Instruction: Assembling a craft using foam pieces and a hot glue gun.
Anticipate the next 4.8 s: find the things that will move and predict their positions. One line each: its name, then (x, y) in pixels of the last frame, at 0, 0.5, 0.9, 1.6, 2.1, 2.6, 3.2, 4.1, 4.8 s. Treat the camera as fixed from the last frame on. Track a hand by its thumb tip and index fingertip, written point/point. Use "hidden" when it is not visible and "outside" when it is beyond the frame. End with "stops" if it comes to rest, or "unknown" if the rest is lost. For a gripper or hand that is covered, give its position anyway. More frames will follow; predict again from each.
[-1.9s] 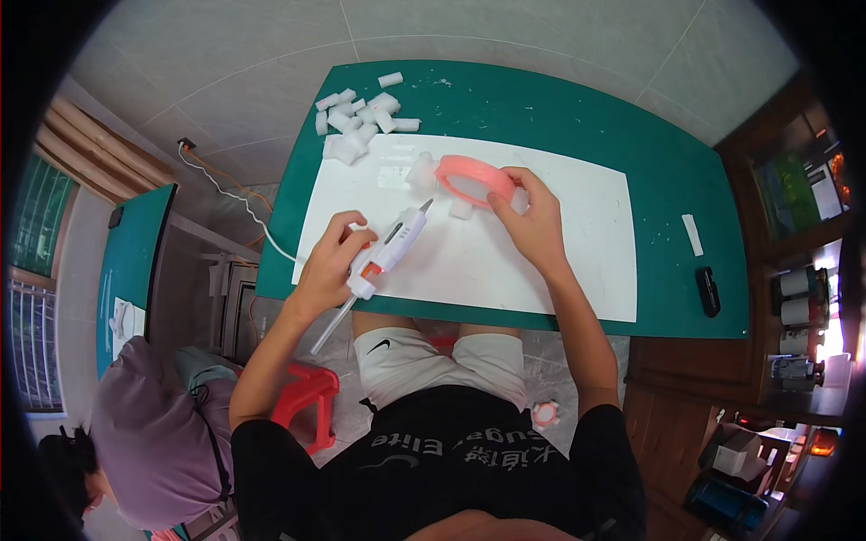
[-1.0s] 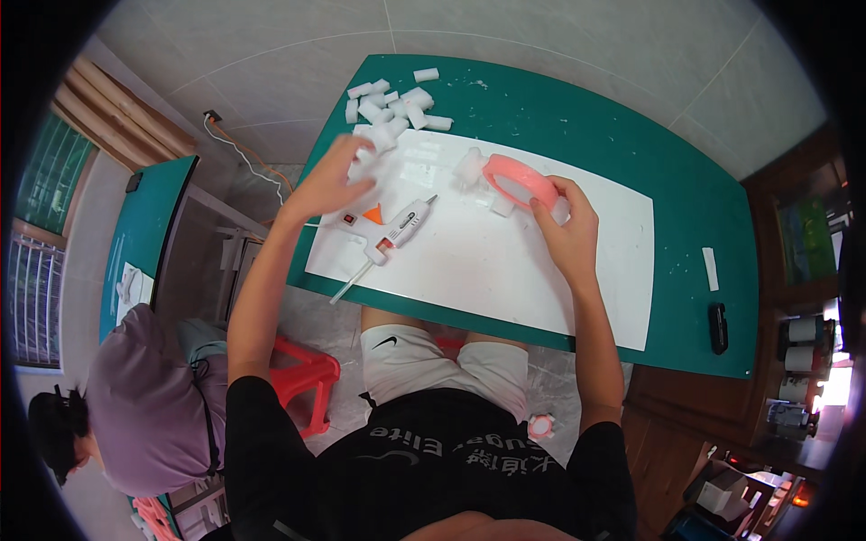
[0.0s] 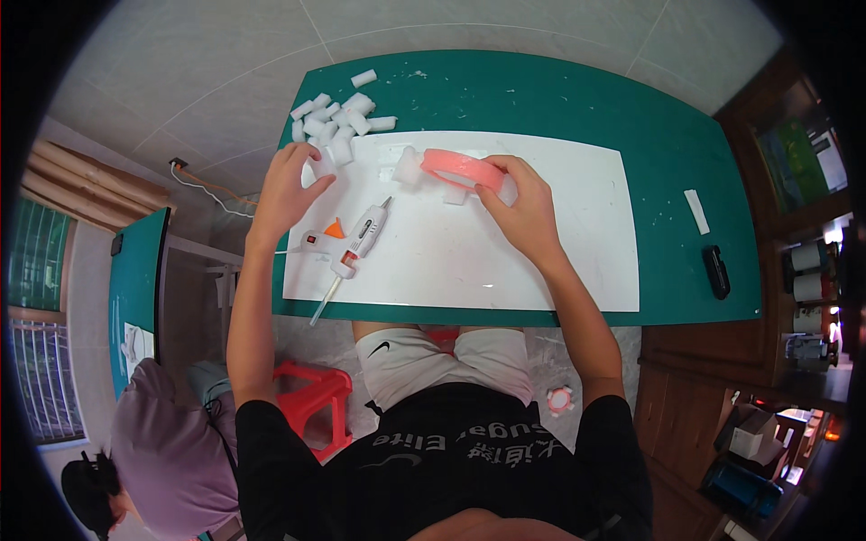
white foam block: (318, 164) (455, 172) (455, 157) (460, 152) (451, 147) (448, 146) (447, 148) stops
left hand: (326, 176)/(316, 157) (446, 195)/(449, 166) (443, 178)/(446, 157) (449, 170)/(459, 148) (428, 120)/(440, 105) (429, 109)/(433, 105) (455, 129)/(454, 119) (459, 133)/(459, 129) (461, 131)/(458, 133)
right hand: (482, 187)/(489, 164) (477, 187)/(481, 163) (478, 174)/(483, 152) (472, 167)/(478, 134) (472, 163)/(467, 126) (472, 162)/(465, 127) (470, 160)/(464, 128) (462, 175)/(466, 118) (448, 171)/(463, 124)

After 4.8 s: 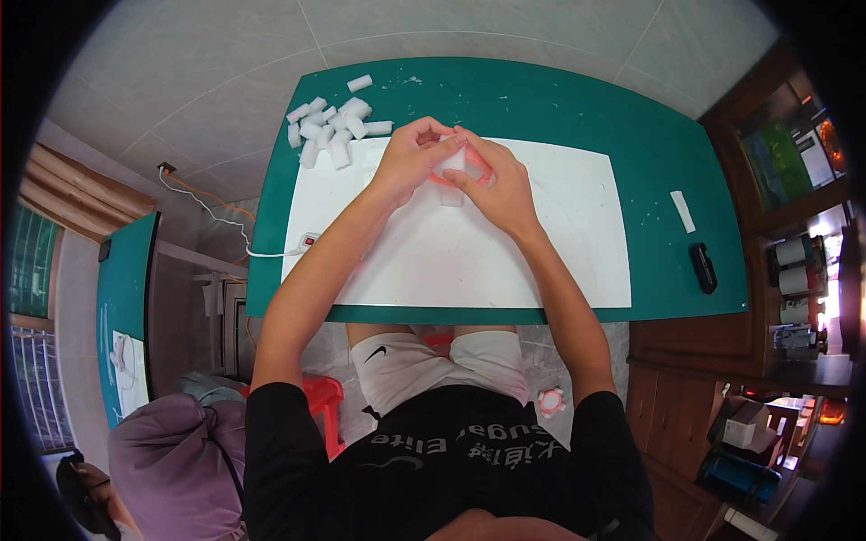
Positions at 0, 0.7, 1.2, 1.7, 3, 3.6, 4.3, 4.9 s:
white foam block: (453, 157) (455, 158) (455, 158) (455, 158) (454, 153) (467, 137) (475, 135) (459, 134)
left hand: (459, 137)/(455, 139) (461, 137)/(458, 139) (461, 137)/(458, 138) (460, 137)/(458, 139) (461, 134)/(459, 134) (434, 106)/(445, 109) (397, 159)/(413, 152) (417, 184)/(407, 154)
right hand: (447, 176)/(461, 131) (449, 176)/(463, 132) (449, 176)/(463, 132) (448, 176)/(463, 133) (449, 180)/(466, 124) (480, 171)/(486, 133) (476, 173)/(477, 152) (482, 168)/(480, 147)

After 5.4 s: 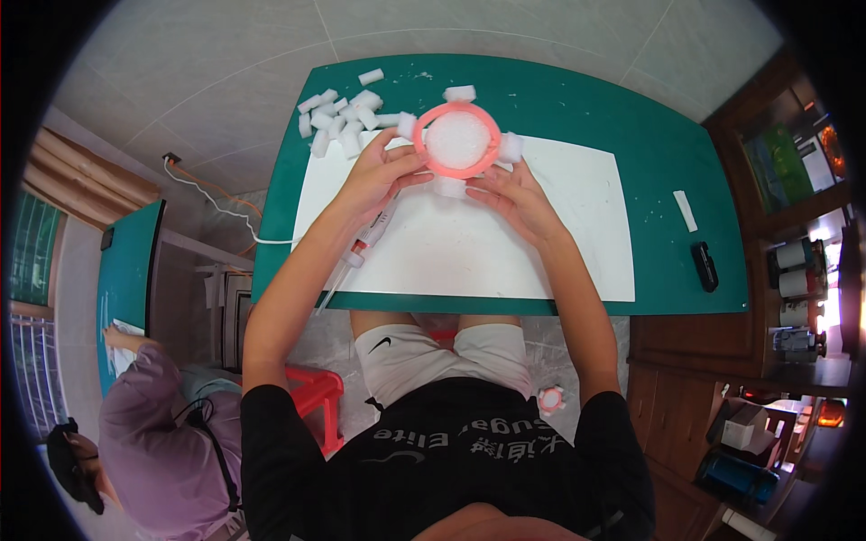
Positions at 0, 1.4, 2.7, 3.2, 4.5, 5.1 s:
pink plastic ring: (457, 139) (602, 227) (550, 404) stops
white foam block: (460, 93) (617, 189) hidden hidden hidden hidden
left hand: (422, 151)/(413, 131) (233, 126)/(288, 92) (248, 165)/(265, 153) (275, 173)/(284, 168) (342, 151)/(337, 130) (328, 146)/(328, 140)
right hand: (484, 170)/(494, 138) (607, 263)/(610, 246) (525, 439)/(524, 443) (610, 368)/(605, 378) (510, 182)/(507, 176) (498, 209)/(500, 204)

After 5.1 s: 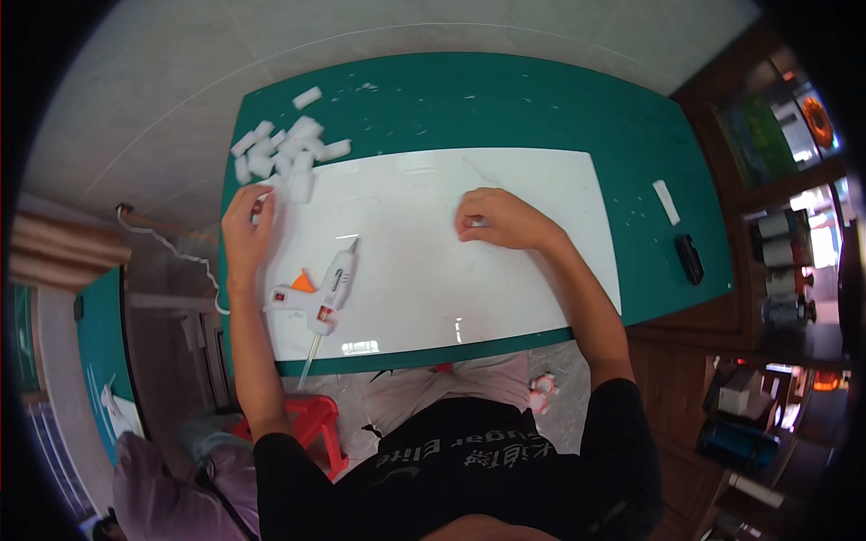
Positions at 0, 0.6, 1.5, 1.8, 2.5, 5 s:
left hand: (267, 198)/(265, 190) (239, 201)/(239, 195) (241, 197)/(240, 190) (243, 198)/(241, 191) (243, 198)/(242, 192) (251, 198)/(249, 192)
right hand: (462, 237)/(464, 231) (459, 214)/(457, 211) (492, 221)/(492, 213) (501, 179)/(501, 177) (499, 209)/(498, 200) (507, 152)/(499, 149)

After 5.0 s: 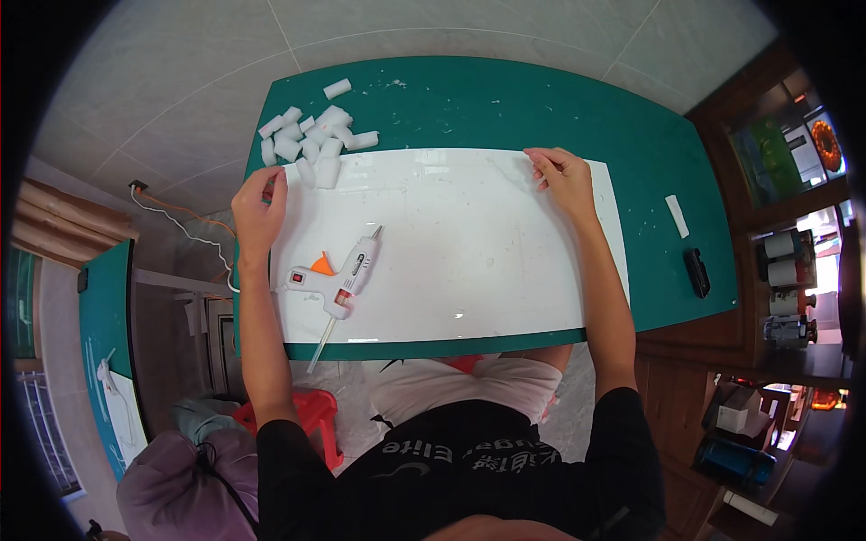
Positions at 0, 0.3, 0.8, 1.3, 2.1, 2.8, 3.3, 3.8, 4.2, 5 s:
right hand: (534, 156)/(526, 153) (535, 156)/(525, 150) (529, 160)/(527, 170) (542, 155)/(529, 152) (525, 165)/(527, 169) (538, 153)/(523, 145) (542, 151)/(530, 147) (547, 148)/(532, 143) (553, 147)/(543, 140) (555, 144)/(543, 123)

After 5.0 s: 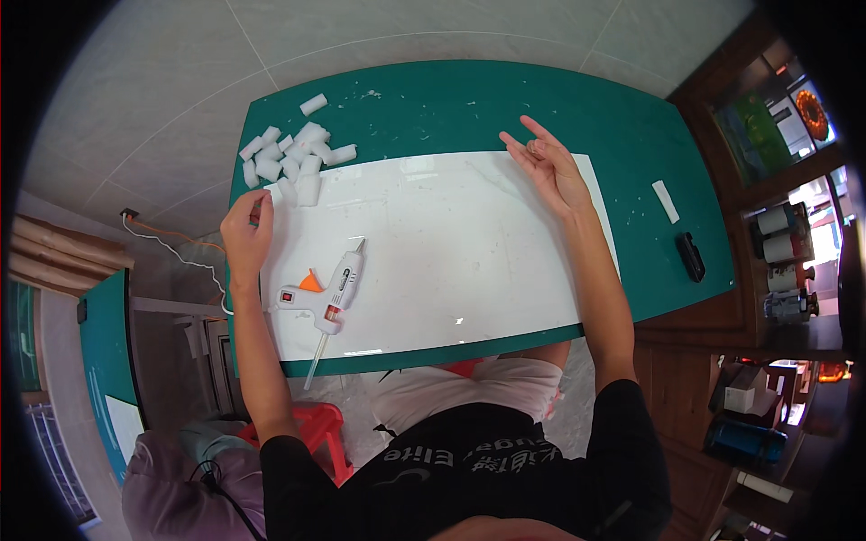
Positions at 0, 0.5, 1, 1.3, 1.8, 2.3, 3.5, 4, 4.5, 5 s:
left hand: (266, 198)/(265, 192) (269, 198)/(267, 193) (281, 203)/(279, 195) (288, 208)/(284, 188) (300, 218)/(292, 196) (298, 207)/(290, 180) (299, 204)/(298, 201) stops
right hand: (533, 141)/(521, 121) (525, 164)/(514, 119) (512, 164)/(505, 162) (508, 168)/(505, 164) stops

